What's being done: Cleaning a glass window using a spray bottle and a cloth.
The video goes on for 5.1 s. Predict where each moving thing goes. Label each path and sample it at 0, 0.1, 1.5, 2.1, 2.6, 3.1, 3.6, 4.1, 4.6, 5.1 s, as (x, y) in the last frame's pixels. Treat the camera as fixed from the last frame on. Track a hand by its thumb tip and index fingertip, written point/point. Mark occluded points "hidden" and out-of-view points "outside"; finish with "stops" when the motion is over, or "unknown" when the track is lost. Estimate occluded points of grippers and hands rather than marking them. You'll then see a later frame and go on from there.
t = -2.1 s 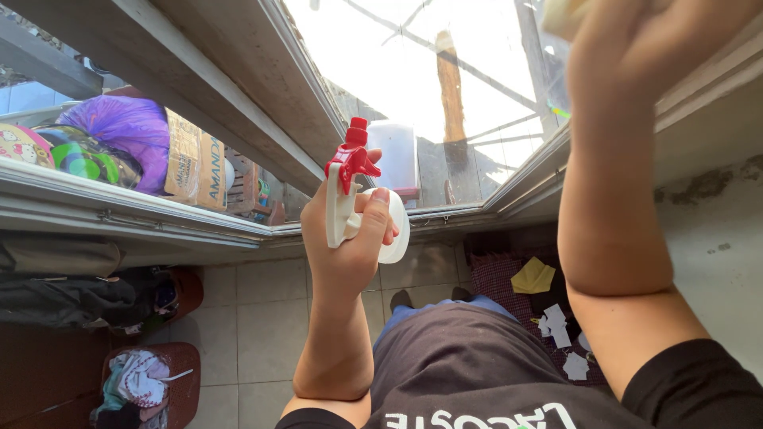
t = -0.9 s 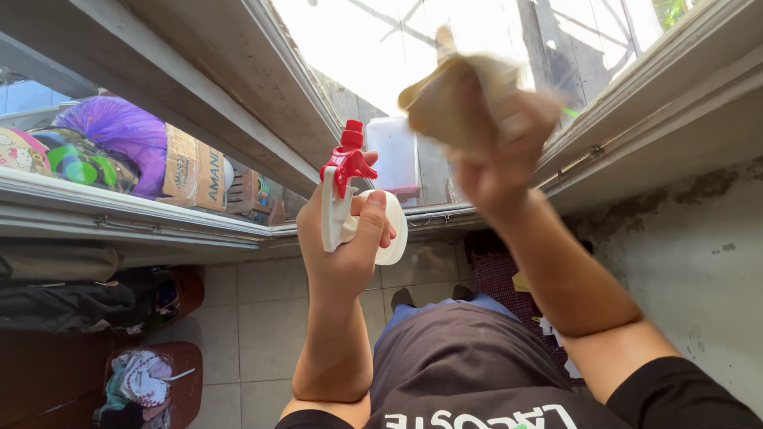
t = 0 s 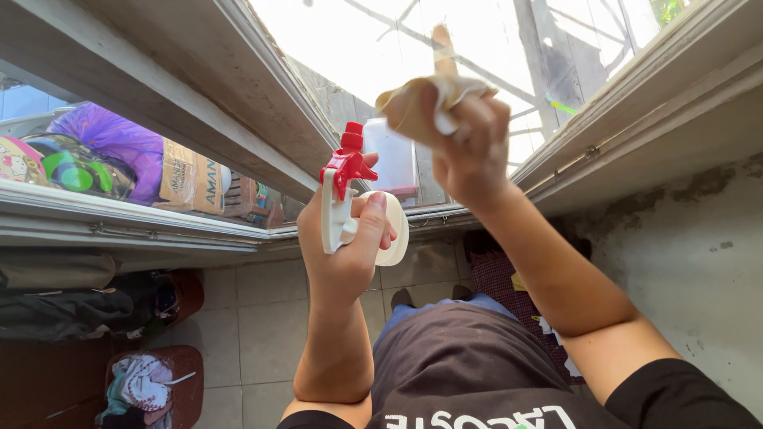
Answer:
white spray bottle with red nozzle: (359, 198) (360, 198) (363, 201) (413, 167) (408, 155) (376, 158) (363, 162) (359, 167) stops
pale yellow cleaning cloth: (429, 107) (420, 120) (484, 104) (628, 47) (567, 25) (435, 120) (566, 46) (445, 102) (544, 24) (424, 128)
left hand: (377, 206)/(371, 166) (376, 207)/(372, 166) (382, 205)/(388, 168) (432, 183)/(443, 141) (432, 177)/(434, 121) (396, 167)/(401, 120) (380, 172)/(378, 130) (378, 172)/(374, 126) (376, 180)/(368, 132) (375, 171)/(377, 122)
right hand: (426, 120)/(421, 95) (423, 134)/(412, 110) (495, 127)/(493, 87) (620, 54)/outside (554, 55)/outside (433, 142)/(416, 134) (600, 30)/outside (456, 107)/(435, 108) (553, 45)/outside (445, 136)/(427, 150)

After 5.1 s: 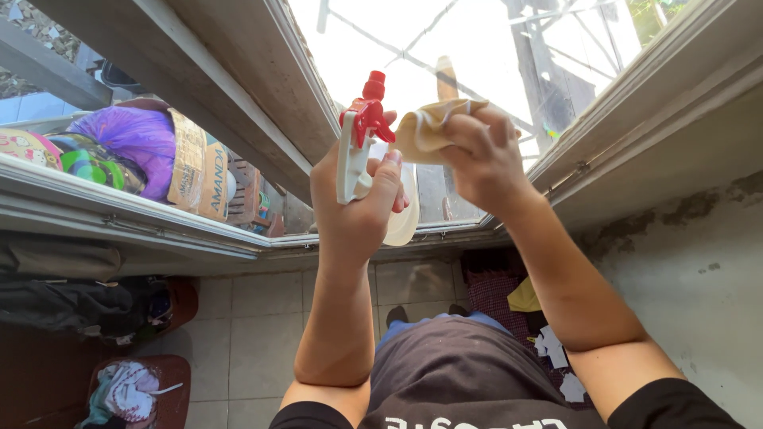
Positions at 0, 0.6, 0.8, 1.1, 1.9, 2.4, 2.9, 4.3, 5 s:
white spray bottle with red nozzle: (376, 160) (383, 164) (380, 169) (369, 177) (371, 181) (370, 179) (373, 181) (424, 170) (398, 169)
pale yellow cleaning cloth: (434, 130) (579, 60) (515, 51) (396, 67) (518, 36) (417, 128) (555, 48) (575, 50) (492, 82)
left hand: (391, 159)/(395, 114) (397, 172)/(404, 148) (397, 180)/(397, 139) (388, 192)/(390, 142) (390, 194)/(386, 148) (386, 190)/(384, 147) (391, 196)/(388, 150) (442, 182)/(453, 136) (413, 184)/(418, 137)
right hand: (453, 139)/(436, 151) (588, 40)/outside (524, 45)/outside (402, 97)/(386, 89) (532, 71)/(530, 6) (395, 158)/(386, 146) (590, 42)/outside (566, 51)/(627, 11) (512, 119)/(502, 96)

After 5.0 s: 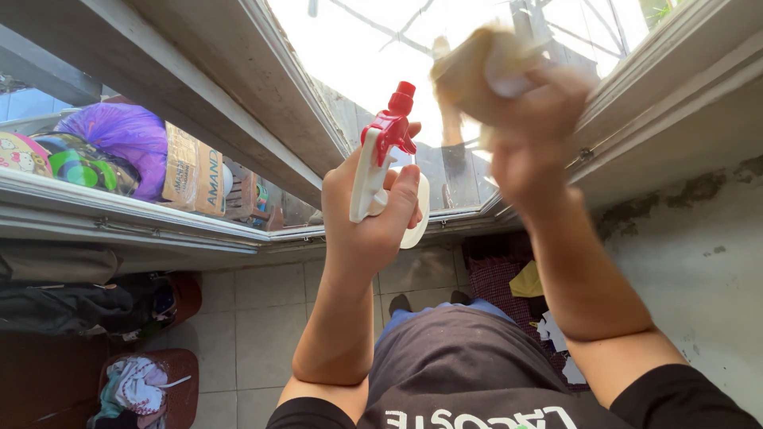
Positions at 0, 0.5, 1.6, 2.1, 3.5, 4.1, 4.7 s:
white spray bottle with red nozzle: (391, 169) (397, 174) (438, 147) (409, 161) (390, 172) (378, 172) (374, 181)
pale yellow cleaning cloth: (489, 74) (528, 41) (667, 47) (519, 62) (612, 44) (475, 108) (583, 52)
left hand: (407, 184)/(412, 135) (412, 188)/(416, 140) (451, 175)/(467, 156) (426, 178)/(441, 131) (412, 186)/(420, 139) (401, 186)/(406, 139) (398, 193)/(401, 147)
right hand: (510, 113)/(499, 89) (503, 57)/(509, 38) (693, 30)/(741, 9) (526, 94)/(520, 64) (628, 28)/outside (486, 124)/(476, 98) (593, 42)/outside

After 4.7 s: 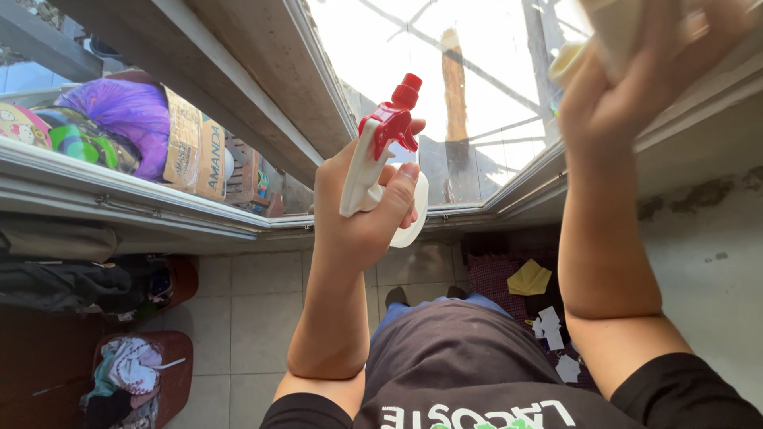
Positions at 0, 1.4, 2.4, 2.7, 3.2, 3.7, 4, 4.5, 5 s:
white spray bottle with red nozzle: (384, 164) (384, 154) (360, 160) (351, 163) (355, 164) (354, 170) (351, 169) (347, 170) (350, 175)
pale yellow cleaning cloth: (608, 36) (469, 95) (405, 48) (385, 33) (412, 122) (407, 94) (404, 74) (421, 100) (436, 93)
left hand: (409, 178)/(414, 129) (402, 155)/(412, 113) (374, 166)/(367, 115) (371, 169)/(364, 136) (370, 171)/(360, 125) (373, 179)/(361, 136) (369, 176)/(361, 135) (366, 176)/(355, 135) (370, 182)/(359, 144)
right hand: (617, 26)/outside (481, 114)/(470, 109) outside (376, 61)/(366, 37) (392, 147)/(385, 130) unknown

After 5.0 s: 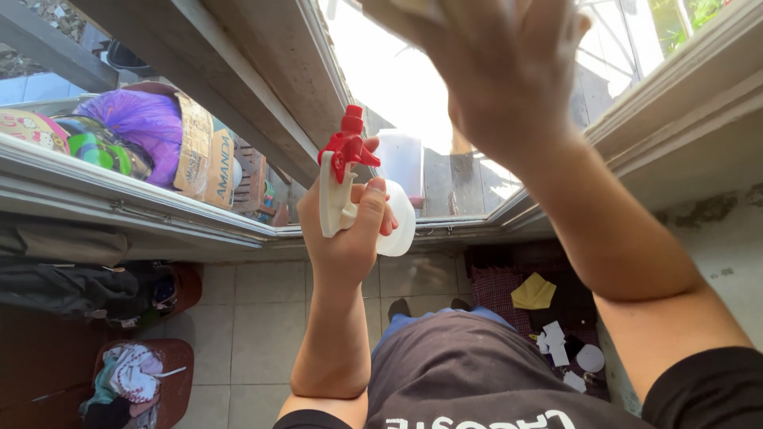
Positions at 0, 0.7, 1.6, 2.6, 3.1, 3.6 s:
white spray bottle with red nozzle: (360, 184) (367, 181) (401, 171) (393, 178) stops
pale yellow cleaning cloth: (445, 107) (466, 98) (461, 129) (600, 46) (478, 149) (600, 57)
left hand: (379, 190)/(370, 153) (387, 188)/(381, 148) (419, 182)/(428, 138) (411, 192)/(416, 150) (409, 187)/(412, 147) (406, 190)/(409, 147)

